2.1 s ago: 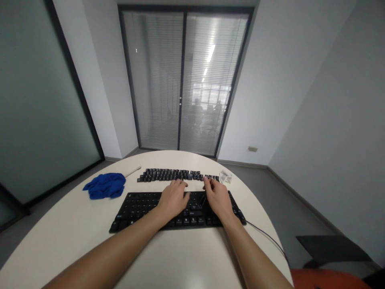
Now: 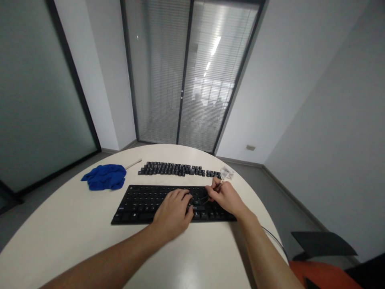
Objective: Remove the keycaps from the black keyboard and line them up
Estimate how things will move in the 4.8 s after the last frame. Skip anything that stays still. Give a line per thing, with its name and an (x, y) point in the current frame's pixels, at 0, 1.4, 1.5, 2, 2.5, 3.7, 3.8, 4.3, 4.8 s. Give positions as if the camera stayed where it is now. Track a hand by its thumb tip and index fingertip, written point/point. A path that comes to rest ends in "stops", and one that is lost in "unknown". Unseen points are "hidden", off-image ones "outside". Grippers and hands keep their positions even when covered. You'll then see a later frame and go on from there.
wire keycap puller: (214, 189) (212, 187) (211, 186) (209, 186) (208, 185) (206, 187) (207, 187) (213, 184) (210, 184)
wide black keycap: (198, 201) (198, 201) (198, 201) (198, 201) (198, 201) (198, 201) (198, 201) (201, 198) (193, 193)
left hand: (192, 206)/(193, 198) (196, 212)/(194, 197) (196, 212)/(194, 197) (196, 212)/(194, 198) (196, 212)/(194, 196) (194, 206)/(196, 198) (194, 206)/(196, 198) (194, 206)/(196, 198) (190, 196)/(191, 191)
right hand: (208, 187)/(213, 192) (197, 191)/(209, 193) (196, 191)/(208, 193) (194, 192)/(205, 194) (197, 185)/(203, 193) (197, 191)/(202, 198) (199, 191)/(202, 199) (204, 188)/(205, 198) (197, 185)/(197, 192)

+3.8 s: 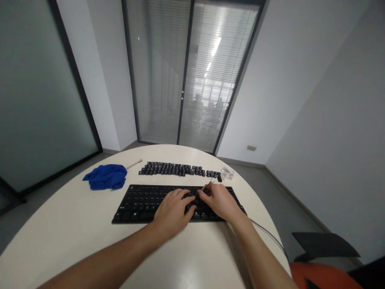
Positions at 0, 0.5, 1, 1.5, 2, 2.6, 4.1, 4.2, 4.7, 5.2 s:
wire keycap puller: (207, 187) (213, 184) (210, 184) (210, 186) (210, 184) (208, 185) (197, 189) (197, 190) stops
wide black keycap: (199, 200) (201, 198) (193, 193) (190, 194) (190, 195) (191, 196) (192, 196) (192, 196) (192, 198) (191, 193)
left hand: (194, 206)/(196, 197) (194, 205)/(196, 198) (190, 196)/(192, 191) (192, 198)/(195, 190) (194, 197)/(194, 191) (189, 198)/(193, 193) (186, 197)/(190, 197) (186, 197)/(190, 197) (188, 200)/(190, 198) (187, 197)/(189, 195)
right hand: (199, 191)/(203, 199) (204, 188)/(205, 198) (197, 185)/(197, 192) (194, 189)/(193, 194) (197, 186)/(196, 194) (197, 187)/(196, 195) (199, 197)/(191, 196) (200, 200)/(192, 196) (199, 197)/(195, 199) (196, 195)/(195, 196)

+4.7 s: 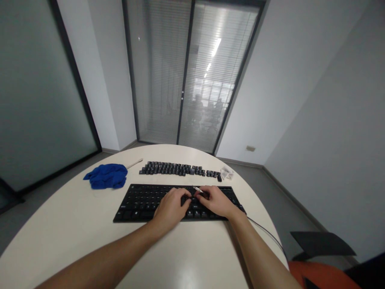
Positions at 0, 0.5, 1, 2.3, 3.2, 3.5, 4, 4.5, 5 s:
black keyboard: (180, 202) (180, 202) (180, 202) (180, 202) (179, 203) (173, 203) (166, 203) (159, 203) (157, 203)
wire keycap puller: (199, 189) (200, 188) (201, 187) (196, 174) (220, 167) (223, 184) (218, 188) (219, 183) (215, 181)
wide black keycap: (192, 197) (192, 192) (191, 190) (191, 175) stops
left hand: (188, 200)/(191, 197) (187, 196)/(189, 194) (187, 195)/(187, 189) (189, 202)/(191, 197) (193, 205)/(193, 196) (185, 202)/(185, 197) (185, 203)/(192, 192) (185, 198)/(184, 194) (183, 199)/(184, 193)
right hand: (199, 197)/(195, 199) (196, 194)/(195, 196) (196, 194)/(195, 191) (194, 176)/(194, 174) (217, 163)/(210, 169) (224, 172)/(219, 174) (218, 172)/(218, 182) (213, 174)/(217, 186) (208, 176)/(212, 188)

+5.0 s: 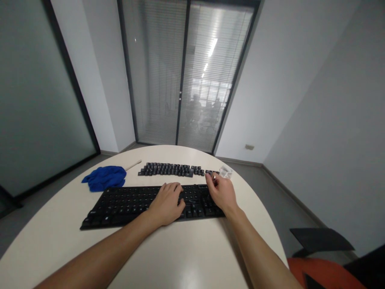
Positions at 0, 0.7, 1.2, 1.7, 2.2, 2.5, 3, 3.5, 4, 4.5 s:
oblong black keycap: hidden hidden hidden hidden hidden hidden hidden (209, 193) (211, 189) (213, 186)
right hand: (206, 175)/(211, 187) (213, 171)/(209, 187) (210, 174)/(206, 190) (203, 178)/(204, 192) (209, 174)/(206, 190) (210, 173)/(207, 189) (203, 193)/(205, 197) (207, 196)/(205, 195) (207, 194)/(208, 196) (206, 190)/(205, 193)

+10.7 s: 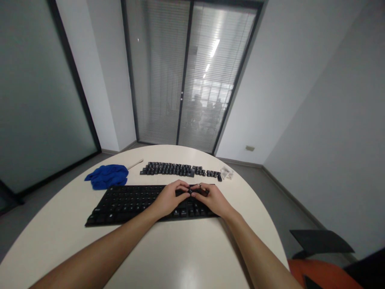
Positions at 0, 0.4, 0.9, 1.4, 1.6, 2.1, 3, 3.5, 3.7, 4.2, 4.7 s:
wire keycap puller: (203, 188) (209, 182) (214, 174) (213, 172) (214, 173) (217, 169) (215, 189) stops
oblong black keycap: (190, 189) (202, 182) (210, 179) stops
left hand: (189, 194)/(190, 188) (189, 202)/(191, 189) stops
right hand: (192, 194)/(190, 190) (204, 183)/(204, 181) (213, 180)/(213, 177) (211, 180)/(212, 177) (211, 180)/(211, 177) (213, 172)/(214, 173) (216, 173)/(214, 186) (213, 175)/(213, 188) (213, 175)/(216, 188) (220, 174)/(215, 186) (220, 173)/(216, 187)

